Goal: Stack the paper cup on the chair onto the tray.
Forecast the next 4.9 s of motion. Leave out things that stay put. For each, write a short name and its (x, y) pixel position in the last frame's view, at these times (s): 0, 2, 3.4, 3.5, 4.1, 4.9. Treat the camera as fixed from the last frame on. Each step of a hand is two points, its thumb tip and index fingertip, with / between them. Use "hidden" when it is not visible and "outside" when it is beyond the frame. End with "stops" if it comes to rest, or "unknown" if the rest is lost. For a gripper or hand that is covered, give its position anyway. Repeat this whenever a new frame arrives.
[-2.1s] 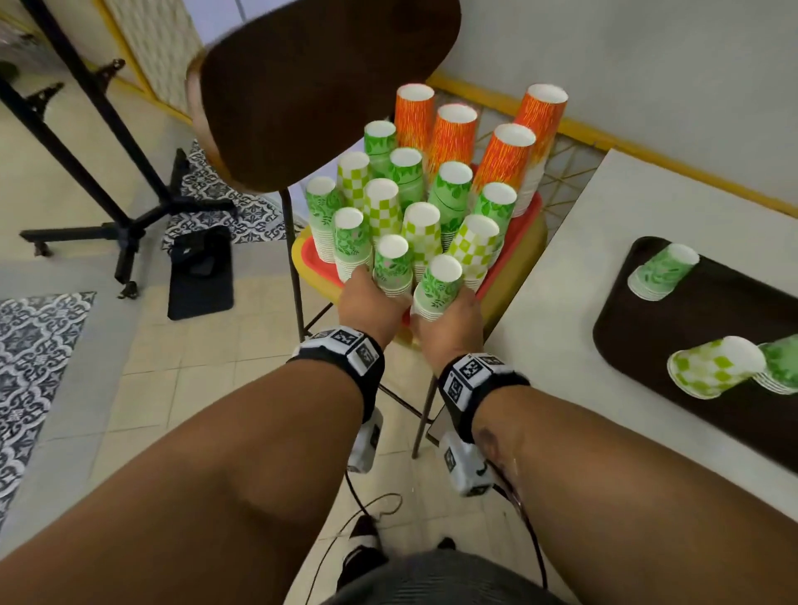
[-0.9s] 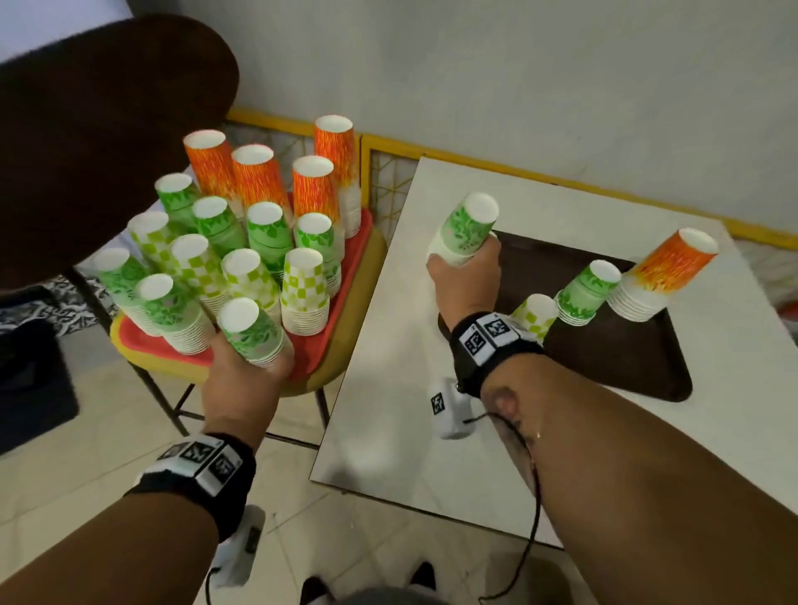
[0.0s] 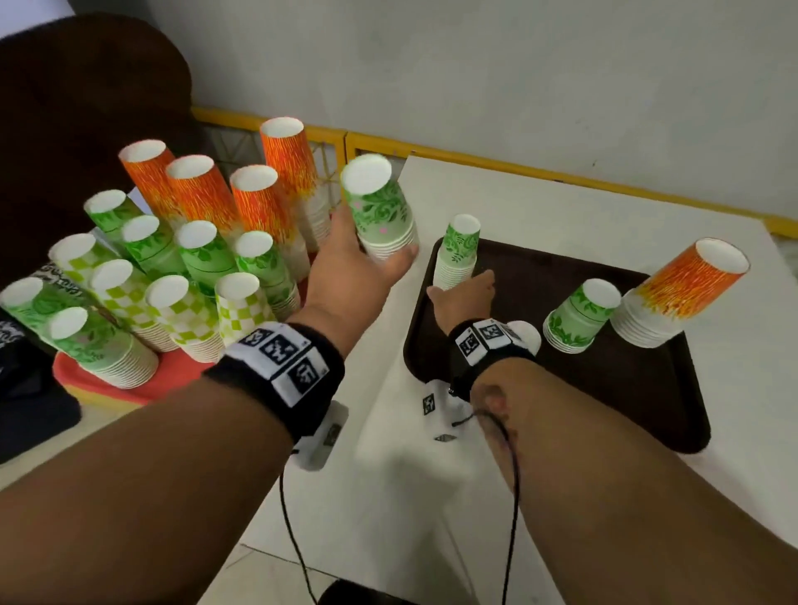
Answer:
green floral paper cup stack: (459, 246) (443, 255) hidden hidden hidden hidden
green floral paper cup stack: (379, 208) (459, 218) hidden hidden hidden hidden
green floral paper cup stack: (100, 346) (100, 346) (130, 338) (132, 337) (145, 341) (141, 280)
green floral paper cup stack: (37, 308) (37, 308) (37, 308) (37, 308) (69, 312) outside

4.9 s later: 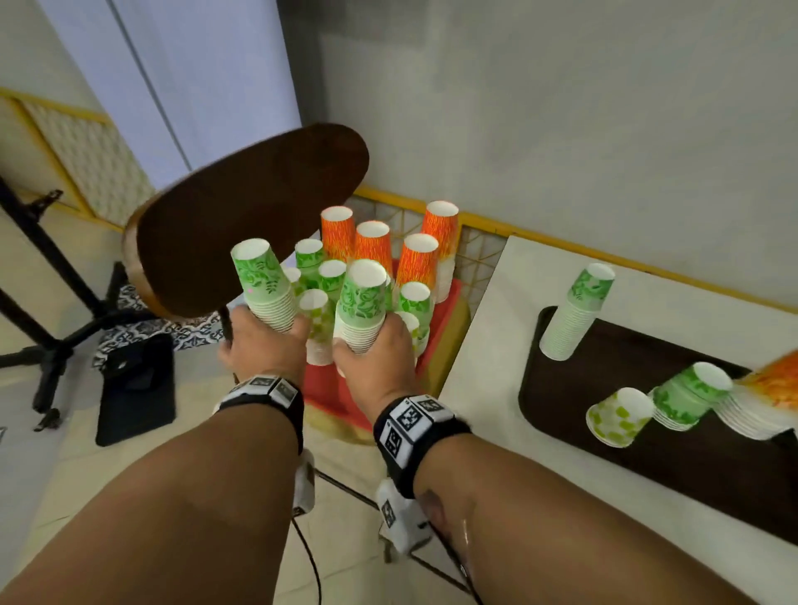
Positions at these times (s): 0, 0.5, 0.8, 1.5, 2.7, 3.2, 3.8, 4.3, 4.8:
green floral paper cup stack: (362, 306) (630, 219) (613, 245) hidden hidden hidden hidden hidden hidden
green floral paper cup stack: (266, 286) (519, 210) (557, 194) hidden (628, 222) stops
lime checkered paper cup stack: (407, 328) (407, 328) (407, 328) (407, 328) (407, 328) (400, 340) (392, 353) stops
left hand: (295, 316)/(256, 316) (561, 255)/(516, 230) (589, 239)/(555, 213) unknown
right hand: (334, 336)/(372, 320) (593, 247)/(630, 243) (587, 271)/(619, 265) unknown

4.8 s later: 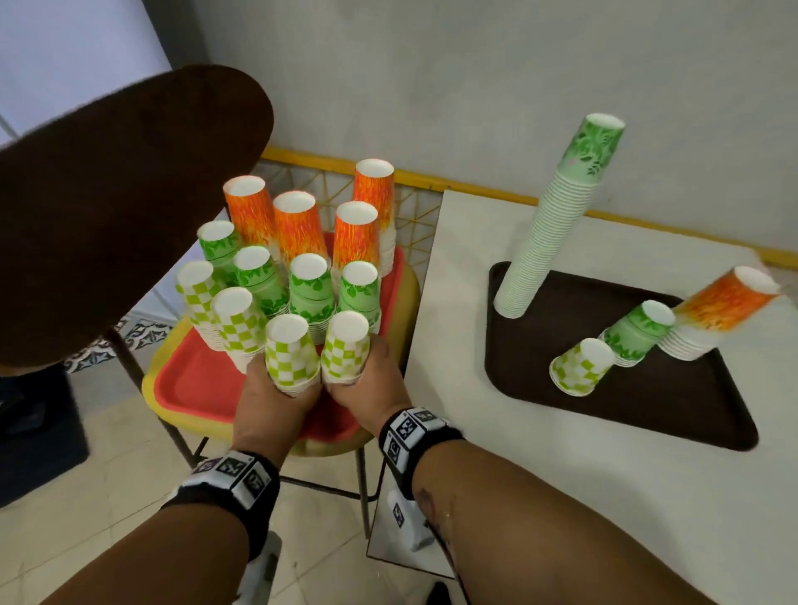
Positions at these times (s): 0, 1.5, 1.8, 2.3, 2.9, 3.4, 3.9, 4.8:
lime checkered paper cup stack: (292, 353) hidden hidden (588, 340) (588, 340) (588, 340) (588, 340) hidden
lime checkered paper cup stack: (239, 326) (239, 326) (239, 326) (239, 326) (239, 326) (251, 324) (258, 339) (668, 236)
lime checkered paper cup stack: (201, 299) (201, 299) (201, 299) (201, 299) (201, 299) (205, 297) (216, 314) (487, 234)

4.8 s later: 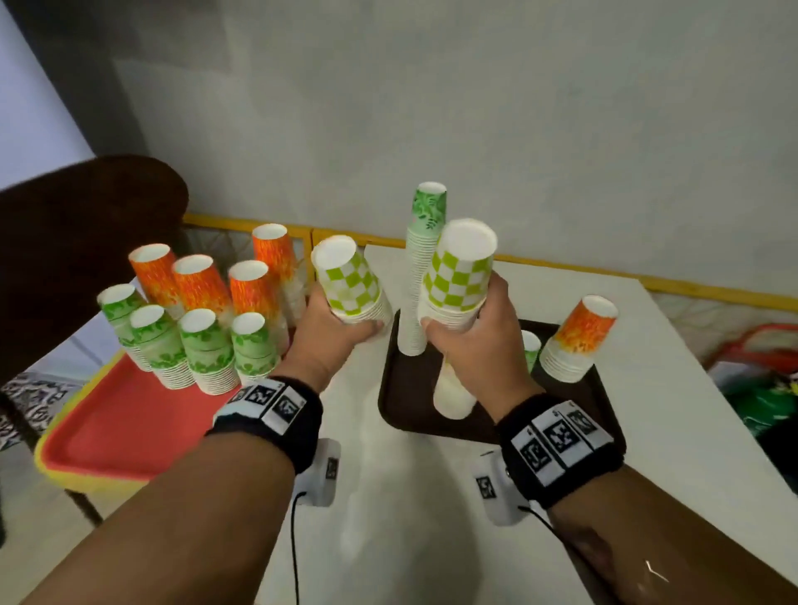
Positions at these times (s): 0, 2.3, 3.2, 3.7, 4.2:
lime checkered paper cup stack: (349, 282) (490, 294) stops
green leaf paper cup stack: (208, 351) (208, 351) (208, 351) (206, 355) (199, 367)

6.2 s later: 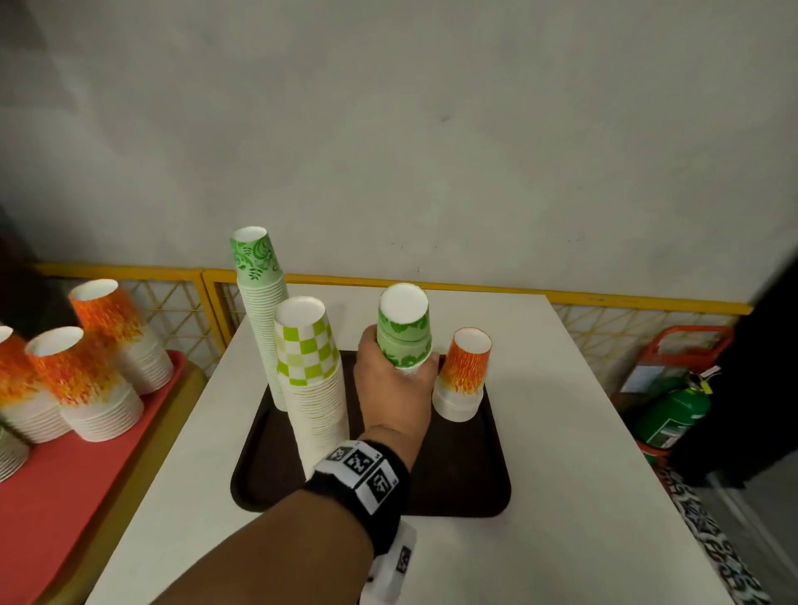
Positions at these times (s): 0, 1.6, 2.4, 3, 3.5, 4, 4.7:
green leaf paper cup stack: outside outside outside outside (14, 455) (40, 467) (231, 524)
green leaf paper cup stack: outside outside outside outside outside outside (143, 487)

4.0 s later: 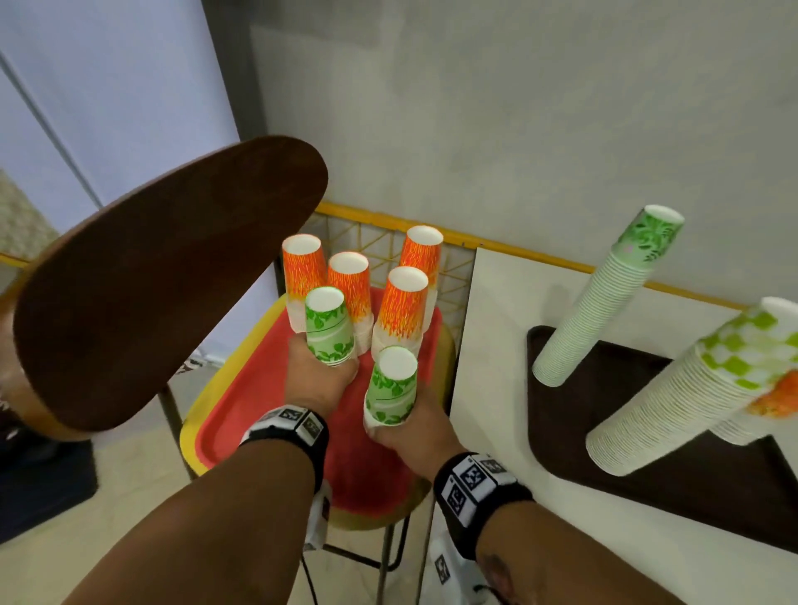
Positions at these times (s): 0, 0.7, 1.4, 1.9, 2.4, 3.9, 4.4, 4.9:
green leaf paper cup stack: (391, 388) (612, 496) outside (757, 342) hidden hidden hidden hidden
green leaf paper cup stack: (329, 326) (542, 436) (782, 479) outside hidden hidden hidden hidden
left hand: (356, 360)/(326, 342) (594, 480)/(542, 464) outside/(760, 475) outside unknown
right hand: (361, 428)/(390, 389) (609, 576)/(604, 495) outside (734, 407)/(760, 372) unknown

